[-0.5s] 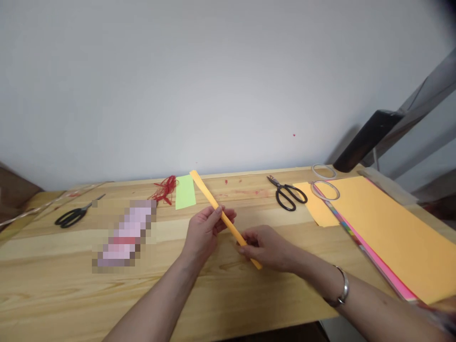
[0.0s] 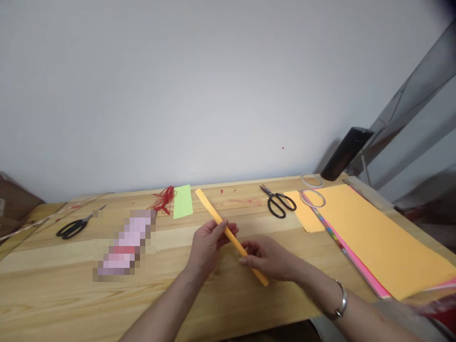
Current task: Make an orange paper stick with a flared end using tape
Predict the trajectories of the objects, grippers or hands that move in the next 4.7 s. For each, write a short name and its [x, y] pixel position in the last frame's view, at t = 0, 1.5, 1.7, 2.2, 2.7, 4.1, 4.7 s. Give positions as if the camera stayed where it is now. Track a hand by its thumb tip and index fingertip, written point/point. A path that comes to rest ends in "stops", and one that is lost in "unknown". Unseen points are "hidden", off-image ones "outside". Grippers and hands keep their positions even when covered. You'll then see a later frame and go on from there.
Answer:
folded orange paper strip: [232, 237] [212, 251] [223, 253] [224, 256] [223, 261] [213, 226] [218, 228]
thin white tape roll: [312, 198] [312, 198] [312, 198] [312, 198] [312, 198] [238, 182] [240, 178]
left hand: [228, 221]/[230, 224] [222, 210]/[228, 213] [237, 218]/[242, 222] [242, 218]/[246, 225] [244, 221]/[244, 235] [225, 177]/[231, 182] [233, 185]/[229, 184]
right hand: [242, 261]/[244, 261] [233, 236]/[230, 235] [237, 215]/[236, 218] [235, 212]/[239, 216] [237, 212]/[242, 223] [248, 175]/[248, 186] [242, 186]/[244, 195]

